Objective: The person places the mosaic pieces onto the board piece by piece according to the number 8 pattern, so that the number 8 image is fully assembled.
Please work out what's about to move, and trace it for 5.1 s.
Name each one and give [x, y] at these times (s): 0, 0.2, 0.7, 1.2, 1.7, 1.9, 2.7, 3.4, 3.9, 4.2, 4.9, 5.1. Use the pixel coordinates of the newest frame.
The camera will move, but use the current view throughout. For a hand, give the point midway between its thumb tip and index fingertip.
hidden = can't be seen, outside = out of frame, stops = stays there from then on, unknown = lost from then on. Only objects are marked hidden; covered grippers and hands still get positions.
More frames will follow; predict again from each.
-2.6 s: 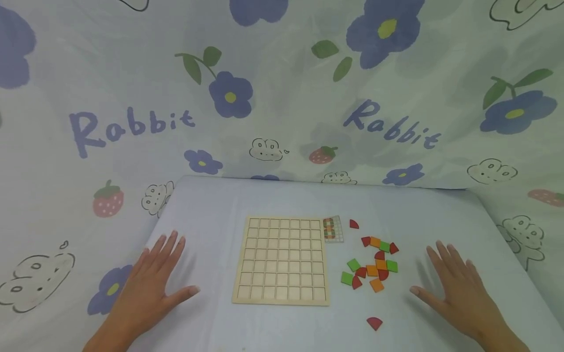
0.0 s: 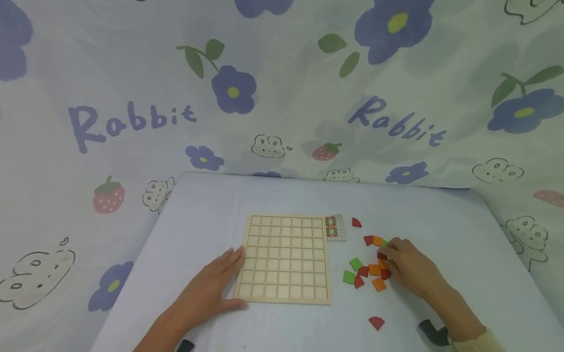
orange square tile: [382, 264] [382, 264] [383, 264] [383, 264] [371, 256] [360, 249] [306, 222] [286, 219] stops
right hand: [374, 265] [375, 264] [375, 272] [376, 274] [363, 262] [352, 255] [298, 224] [277, 223] [278, 222] [278, 222] [315, 221] [327, 231]

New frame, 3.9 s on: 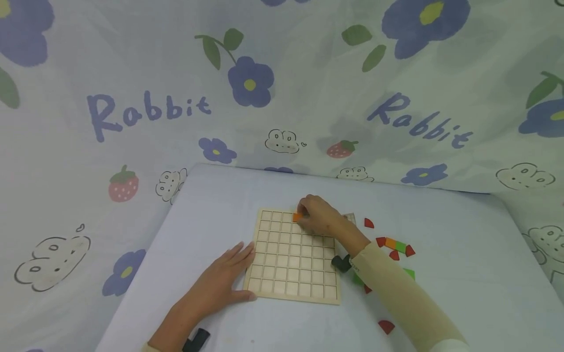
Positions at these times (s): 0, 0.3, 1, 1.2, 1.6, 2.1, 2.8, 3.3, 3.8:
red quarter-circle tile: [373, 273] [373, 273] [373, 273] [373, 273] [373, 273] [371, 274] [372, 273] [372, 274] [367, 263]
right hand: [289, 219] [289, 219] [328, 220] [339, 231] [352, 253] [362, 274] [367, 280] [366, 279] [363, 268]

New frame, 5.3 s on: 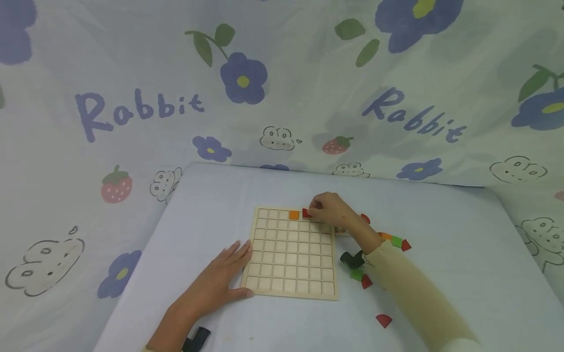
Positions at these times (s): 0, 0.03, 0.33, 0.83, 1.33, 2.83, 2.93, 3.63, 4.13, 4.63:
green square tile: [361, 261] [361, 261] [361, 261] [361, 261] [361, 261] [361, 261] [361, 261] [361, 263] [357, 253] [335, 236]
right hand: [302, 213] [301, 213] [297, 216] [298, 216] [300, 214] [352, 257] [354, 259] [357, 265] [355, 253] [333, 235]

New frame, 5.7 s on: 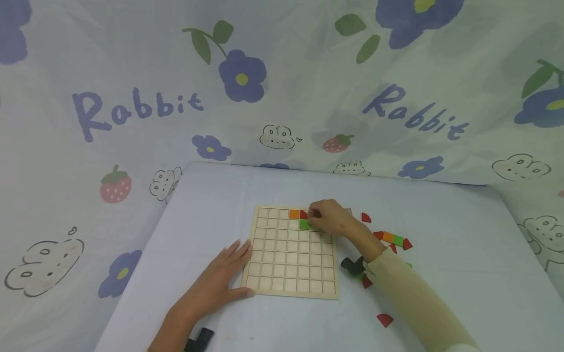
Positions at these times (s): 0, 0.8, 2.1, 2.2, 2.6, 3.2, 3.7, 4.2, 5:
red quarter-circle tile: [367, 282] [367, 282] [367, 282] [366, 281] [368, 280] [369, 278] [369, 277] [366, 272] [340, 247]
right hand: [300, 222] [301, 226] [356, 281] [358, 284] [361, 287] [363, 285] [365, 283] [361, 276] [336, 248]

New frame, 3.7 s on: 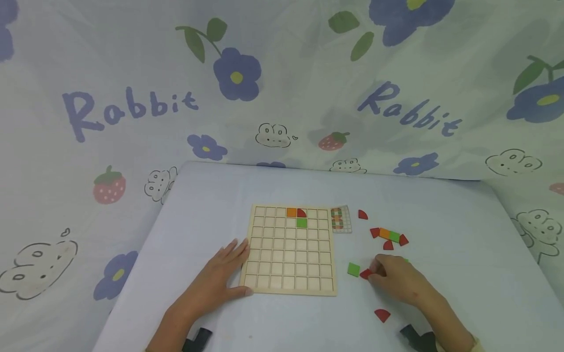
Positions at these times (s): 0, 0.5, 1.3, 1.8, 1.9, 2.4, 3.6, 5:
red quarter-circle tile: [366, 274] [363, 269] [337, 244] [306, 237] [304, 236] [300, 235] stops
right hand: [362, 280] [358, 273] [333, 245] [302, 235] [299, 233] [296, 232] [321, 234] [379, 284]

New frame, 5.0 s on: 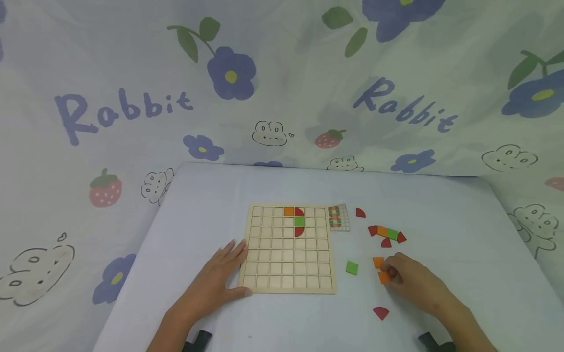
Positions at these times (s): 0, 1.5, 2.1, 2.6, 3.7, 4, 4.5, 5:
orange square tile: [384, 277] [379, 276] [362, 267] [312, 237] [288, 232] stops
right hand: [377, 282] [374, 279] [357, 269] [308, 239] [285, 227] [300, 229] [330, 240] [367, 256]

